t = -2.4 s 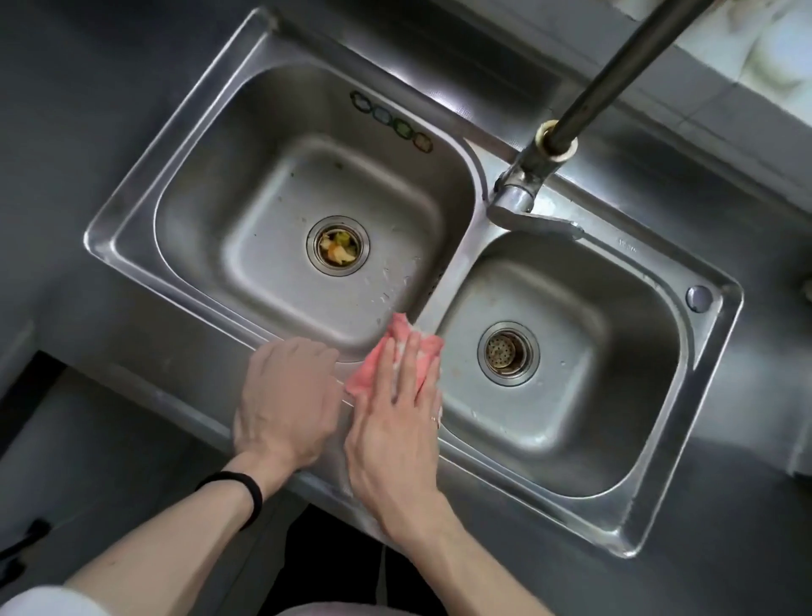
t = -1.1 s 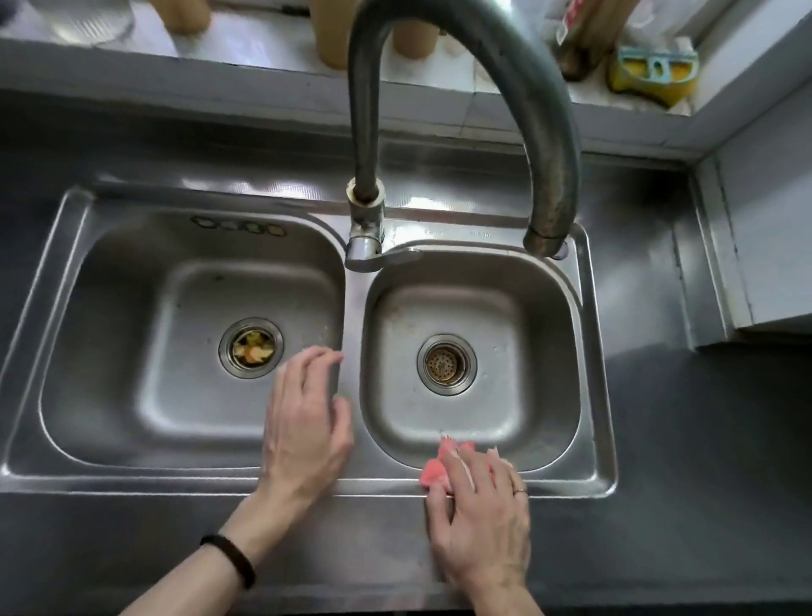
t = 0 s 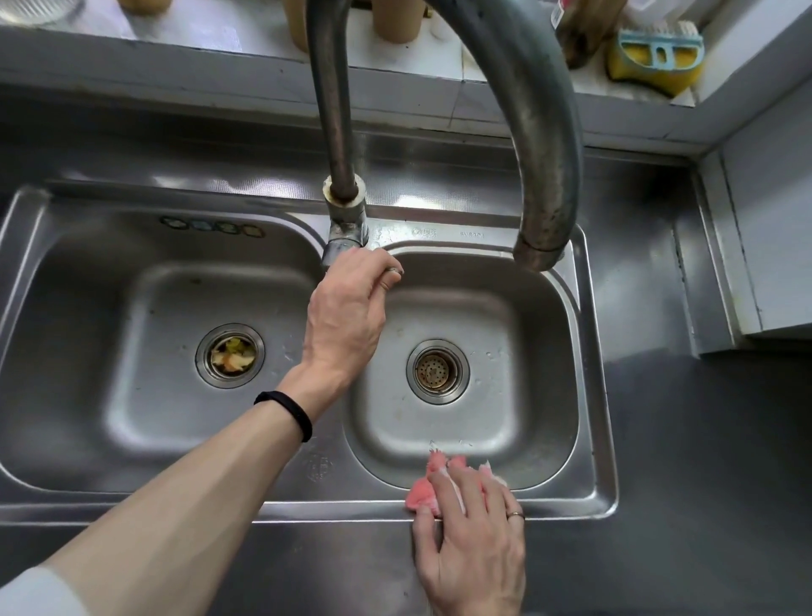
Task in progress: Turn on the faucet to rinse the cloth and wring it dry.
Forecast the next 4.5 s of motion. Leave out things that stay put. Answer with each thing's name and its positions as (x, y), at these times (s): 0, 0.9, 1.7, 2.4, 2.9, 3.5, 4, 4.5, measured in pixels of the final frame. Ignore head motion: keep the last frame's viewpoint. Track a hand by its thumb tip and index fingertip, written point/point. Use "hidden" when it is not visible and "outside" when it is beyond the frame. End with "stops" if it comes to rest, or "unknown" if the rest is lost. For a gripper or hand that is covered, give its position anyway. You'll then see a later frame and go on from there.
pink and white cloth: (444, 483) (446, 482) (447, 482) (447, 436) (446, 353) (431, 346) (425, 329) (444, 339)
left hand: (389, 270)/(391, 275) (386, 270)/(390, 277) (384, 271)/(388, 278) (387, 361)/(421, 347) (441, 340)/(450, 340) (394, 325)/(407, 316) (386, 332)/(404, 321) (425, 335)/(431, 303)
right hand: (428, 507)/(437, 462) (431, 506)/(440, 462) (428, 505)/(438, 459) (453, 425)/(453, 418) (457, 334)/(458, 336) (437, 341)/(452, 341) (438, 319)/(452, 331) (455, 307)/(461, 321)

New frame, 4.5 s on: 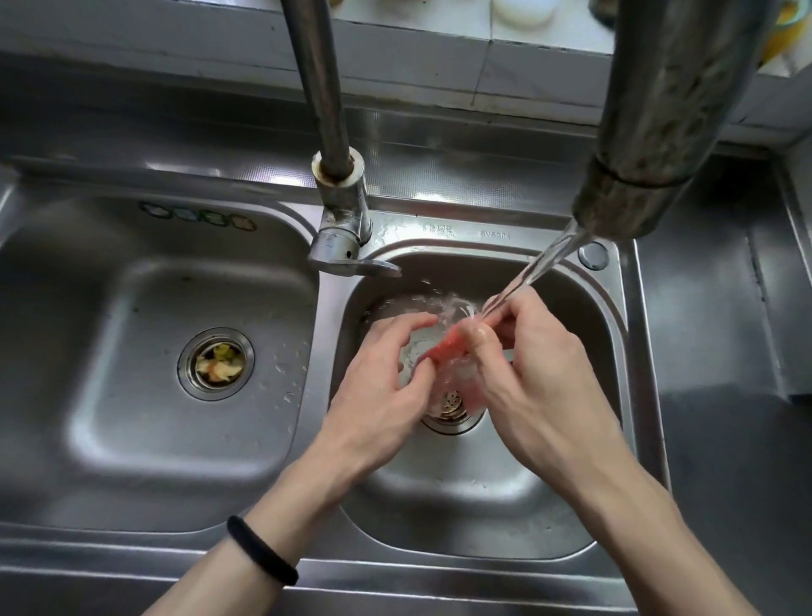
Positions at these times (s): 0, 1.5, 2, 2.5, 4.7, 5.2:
pink and white cloth: (454, 359) (420, 363) (446, 376) (449, 357) (445, 381) (439, 351)
left hand: (432, 352)/(441, 313) (435, 308)/(451, 318) unknown
right hand: (469, 319)/(477, 338) (437, 289)/(440, 337) (489, 304)/(467, 332) (467, 329)/(440, 336) (473, 326)/(476, 347) (485, 321)/(466, 333)

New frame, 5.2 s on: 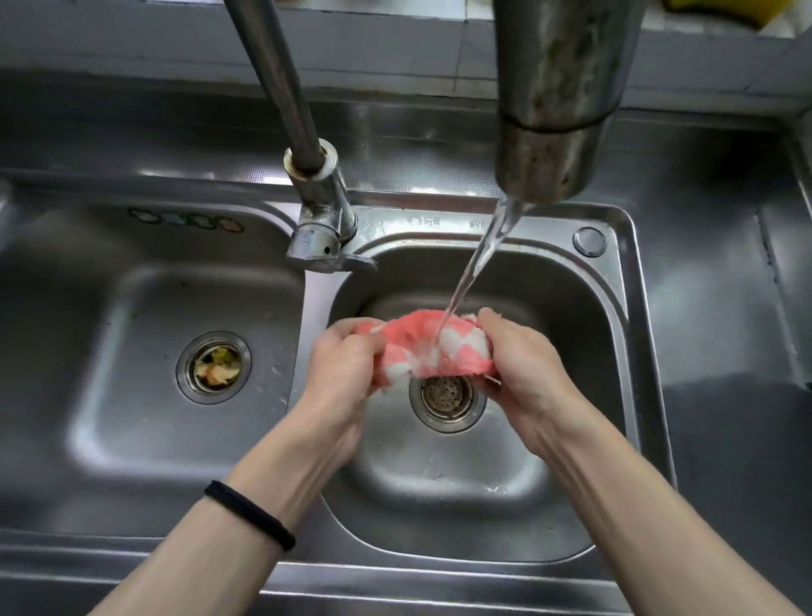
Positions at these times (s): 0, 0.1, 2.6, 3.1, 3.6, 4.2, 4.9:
pink and white cloth: (429, 347) (428, 345) (432, 351) (439, 362) (446, 372) (442, 352) (420, 364)
left hand: (382, 353)/(393, 335) (364, 351)/(376, 324) (385, 321)/(394, 330) unknown
right hand: (476, 315)/(456, 328) (493, 309)/(469, 316) (456, 309)/(443, 327) unknown

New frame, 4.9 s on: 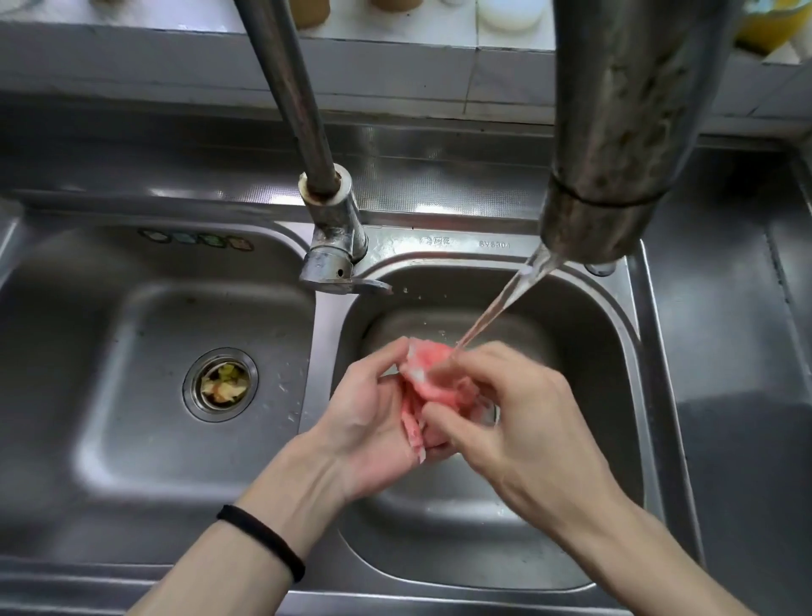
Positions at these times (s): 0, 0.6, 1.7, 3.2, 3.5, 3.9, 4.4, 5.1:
pink and white cloth: (434, 387) (469, 405) (447, 355) (519, 466) (546, 442) (512, 416) (478, 389) (470, 425)
left hand: (420, 342)/(466, 361) (461, 464)/(461, 434) (454, 390)/(459, 349) (411, 449)/(514, 386) (503, 419)/(530, 376) (465, 410)/(461, 424) (486, 510)/(507, 504) (456, 390)/(449, 398)
right hand: (423, 408)/(424, 384) (482, 391)/(479, 385) (477, 333)/(423, 344) (472, 427)/(513, 450) (490, 413)/(513, 444) (483, 385)/(485, 374) (482, 406)/(486, 421) (411, 472)/(425, 486)

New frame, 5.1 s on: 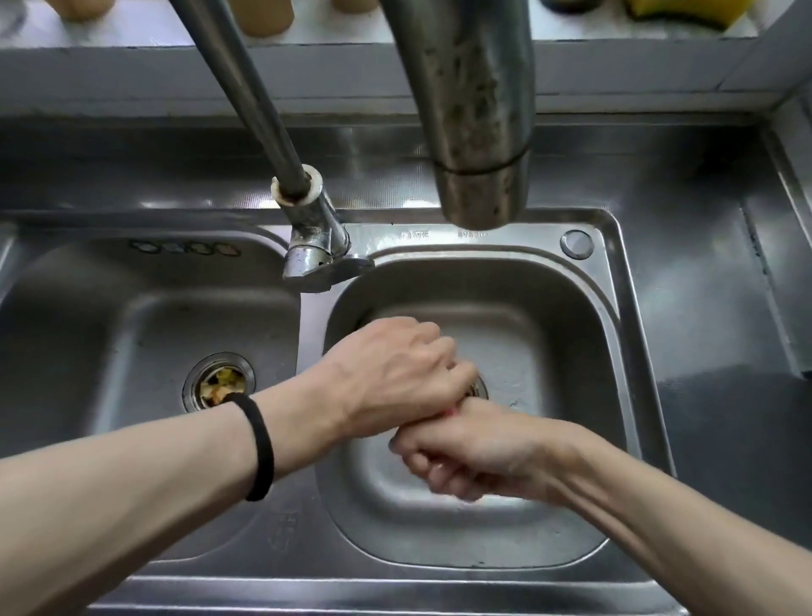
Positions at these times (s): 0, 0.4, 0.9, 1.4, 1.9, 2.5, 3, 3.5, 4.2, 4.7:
pink and white cloth: (450, 410) (442, 429) (450, 430) (464, 385) (457, 385) (475, 434) (515, 429) outside (553, 531) (472, 571)
left hand: (437, 377)/(431, 386) (430, 480)/(440, 487) (490, 503)/(476, 466) (461, 467)/(478, 404) (468, 430)/(487, 412) (470, 433)/(459, 429) (341, 338)/(352, 400) unknown
right hand: (394, 458)/(406, 470) (430, 424)/(447, 422) (441, 393)/(460, 406) (501, 422)/(495, 370) (467, 418)/(478, 412) (512, 402)/(515, 412) (775, 394)/(759, 430) outside/(660, 550) (749, 554)/(789, 448) outside/(752, 527)

